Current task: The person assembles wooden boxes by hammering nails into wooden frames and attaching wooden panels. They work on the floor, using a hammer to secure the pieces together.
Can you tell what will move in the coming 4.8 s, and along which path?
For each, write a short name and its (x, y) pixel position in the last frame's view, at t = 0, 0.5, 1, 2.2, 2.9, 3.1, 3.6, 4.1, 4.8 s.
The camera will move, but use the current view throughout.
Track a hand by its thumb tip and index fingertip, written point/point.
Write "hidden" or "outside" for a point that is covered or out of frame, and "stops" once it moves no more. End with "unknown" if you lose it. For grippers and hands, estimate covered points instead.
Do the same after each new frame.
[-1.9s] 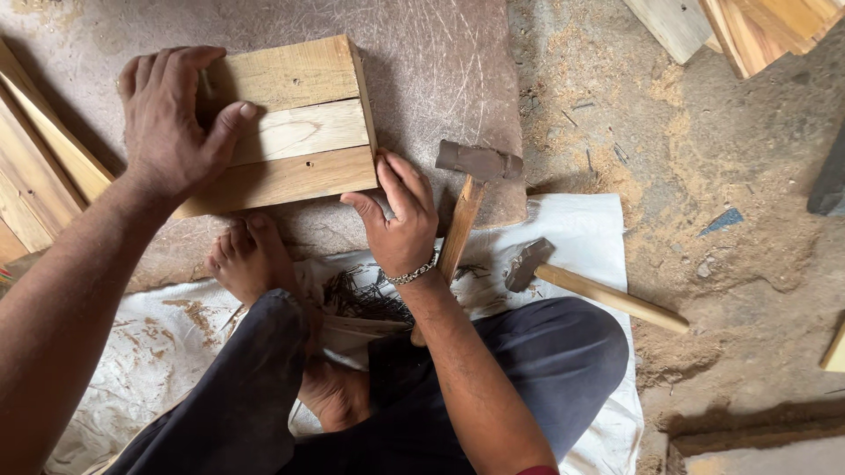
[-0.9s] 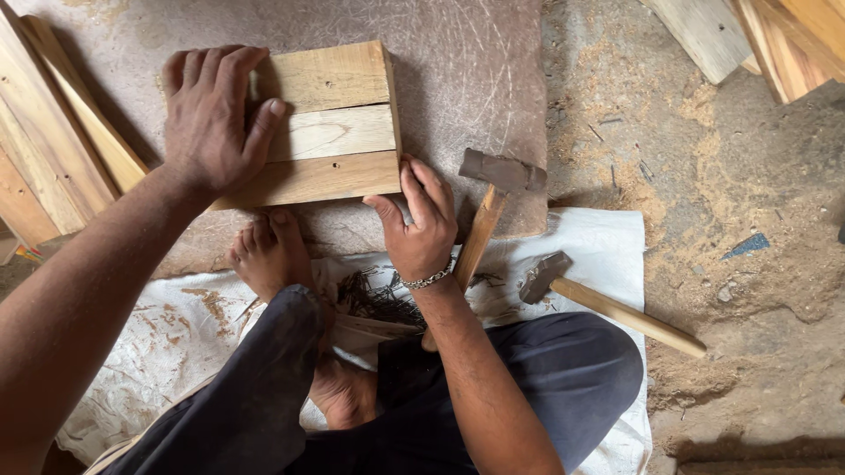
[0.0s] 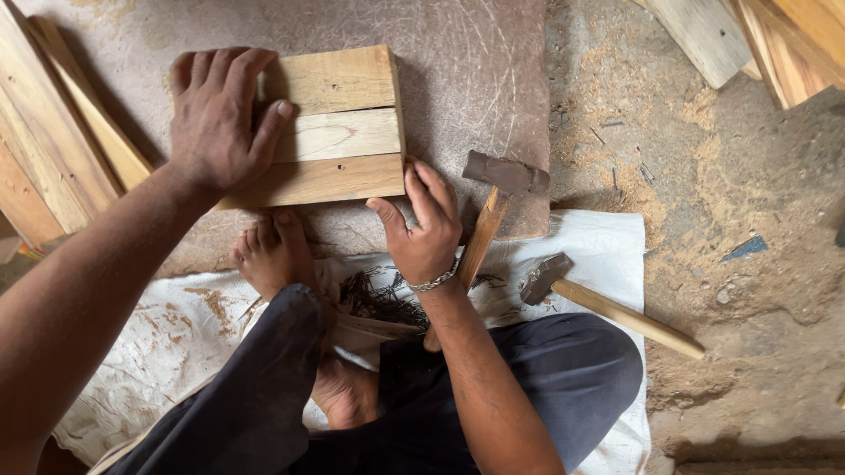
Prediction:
wooden box with three-slat panel: (312, 131) (321, 128) (340, 120) (327, 113) (320, 120) (322, 118) (320, 129) (330, 121) (290, 133)
left hand: (289, 106)/(264, 52) (310, 101)/(289, 52) (309, 82)/(278, 40) (241, 70)/(237, 50) (360, 240)/(368, 207) (344, 224)/(333, 196) (368, 223)/(312, 168) unknown
right hand: (371, 202)/(407, 167) (374, 170)/(371, 77) (387, 179)/(378, 83) (414, 194)/(377, 77) (410, 198)/(369, 81) (412, 195)/(372, 82) (408, 185)/(370, 73) (414, 173)/(379, 74) (389, 162)/(355, 80)

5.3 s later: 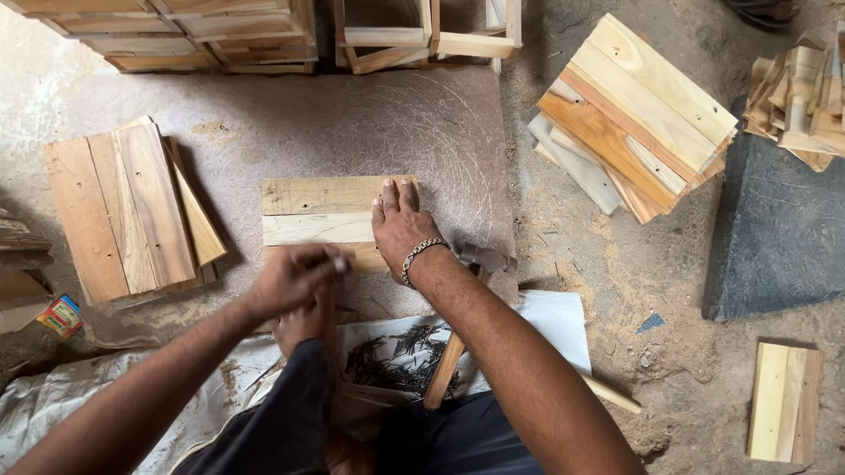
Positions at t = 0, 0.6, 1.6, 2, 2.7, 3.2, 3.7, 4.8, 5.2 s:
hammer with orange-brown wooden handle: (454, 343) (454, 343) (454, 343) (454, 343) (470, 312) (416, 235) (424, 207) (458, 222) (468, 207)
left hand: (343, 267)/(353, 263) (382, 187)/(382, 176) (377, 179)/(386, 163) (379, 183)/(389, 164) (390, 182)/(395, 165) (396, 183)/(375, 133) (395, 182)/(366, 129) (381, 174)/(367, 142) (384, 176)/(371, 148)
right hand: (405, 252)/(381, 198) (403, 257)/(389, 216) (401, 189)/(401, 179) (401, 191)/(408, 168) (450, 353)/(445, 340) (440, 308)/(464, 264) (437, 279)/(457, 240) (454, 273)/(475, 244) (451, 272)/(477, 241)

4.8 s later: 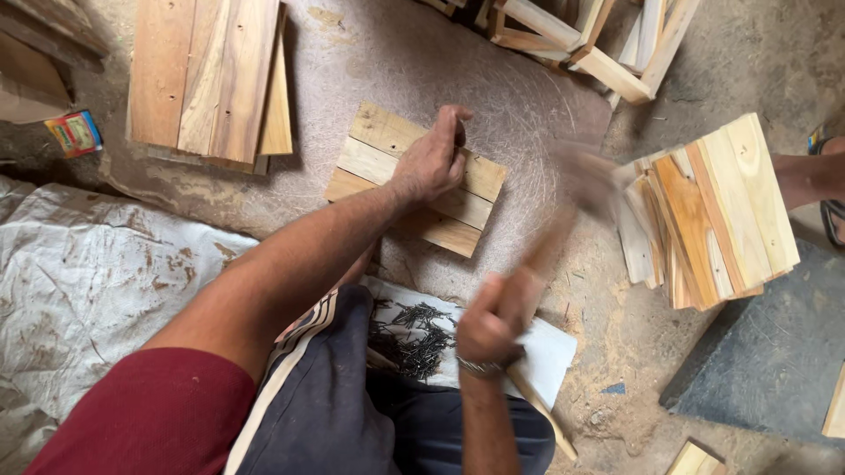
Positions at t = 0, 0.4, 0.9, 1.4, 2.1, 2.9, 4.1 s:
hammer with orange-brown wooden handle: (552, 237) (555, 226) (505, 294) (492, 288) (487, 285) (507, 286) (507, 286)
small dark nail: hidden hidden hidden hidden hidden (444, 190) (439, 281)
left hand: (461, 149)/(466, 112) (461, 152)/(465, 119) (463, 153)/(464, 119) (400, 342)/(414, 333) (384, 343)/(392, 336) (439, 199)/(447, 189) (437, 277)/(440, 281)
right hand: (502, 277)/(541, 261) (493, 274)/(534, 257) (473, 328)/(508, 309) (454, 316)/(488, 305) (451, 311)/(487, 301) (476, 194)/(484, 196) (439, 289)/(431, 290)

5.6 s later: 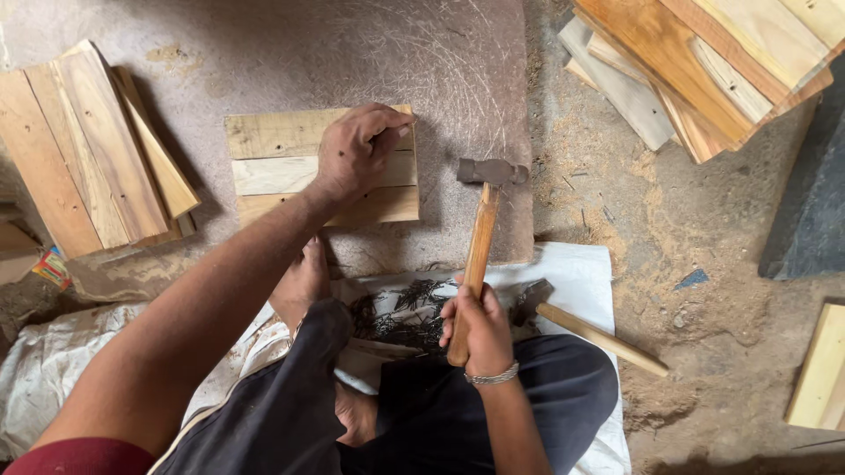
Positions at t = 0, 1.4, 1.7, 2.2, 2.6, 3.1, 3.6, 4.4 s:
wooden box with three-slat panel: (323, 168) (329, 165) (332, 165) (343, 160) (350, 159) (339, 163) (339, 163) (325, 168)
hammer with orange-brown wooden handle: (481, 241) (495, 138) (451, 182) (601, 210) (500, 223) (493, 241) (492, 242) (481, 229)
left hand: (401, 126)/(407, 121) (409, 128)/(384, 58) (407, 112)/(388, 62) (416, 98)/(395, 67) (415, 105)/(398, 72) (293, 115)/(284, 98) (347, 267)/(330, 227) (396, 332)/(413, 325)
right hand: (463, 291)/(457, 285) (489, 253)/(514, 210) (468, 253)/(484, 215) (522, 256)/(556, 227) (482, 283)/(518, 246) (471, 285)/(506, 256) (470, 281)/(504, 252) (401, 226)/(421, 194)

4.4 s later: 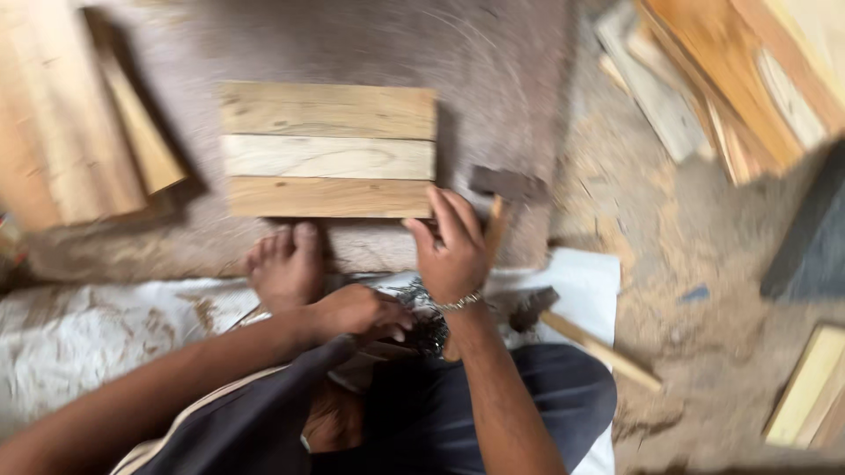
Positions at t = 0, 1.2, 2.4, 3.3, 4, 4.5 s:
wooden box with three-slat panel: (330, 150) (318, 146) (336, 143) (340, 143) (343, 136) (347, 138)
hammer with orange-brown wooden handle: (495, 231) (495, 231) (496, 234) (484, 201) (657, 206) (480, 239)
left hand: (390, 329)/(409, 323) (406, 152)/(412, 139) (427, 152)/(437, 110) (441, 155)/(419, 67) (429, 139)/(424, 75) (422, 137)/(419, 77)
right hand: (407, 220)/(433, 187) (398, 221)/(424, 193) (471, 287)/(485, 256) (471, 278)/(504, 230) (539, 294)/(607, 254) (457, 298)/(497, 268)

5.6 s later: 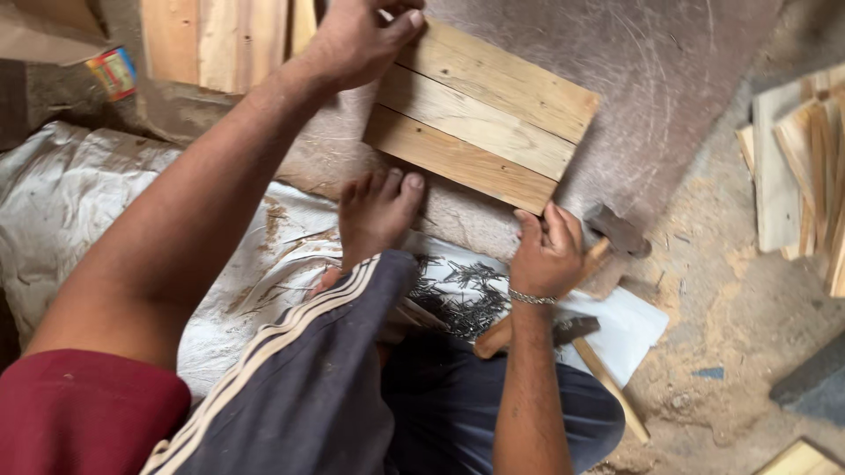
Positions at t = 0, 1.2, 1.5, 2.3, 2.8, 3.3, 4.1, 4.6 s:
wooden box with three-slat panel: (481, 113) (515, 121) (514, 121) (514, 122) (522, 145) (521, 142) (511, 124) (513, 123)
left hand: (418, 19)/(415, 14) (450, 45)/(459, 25) (452, 48)/(459, 31) (451, 59)/(456, 35) (450, 121)/(458, 80) (450, 103)/(460, 63) (450, 49)/(453, 44) (451, 49)/(456, 43)
right hand: (528, 213)/(545, 203) (439, 185)/(447, 166) (428, 177)/(440, 158) (428, 179)/(438, 161) (432, 189)/(433, 176) (436, 186)/(431, 171) (424, 176)/(436, 149) (426, 177)/(437, 150)

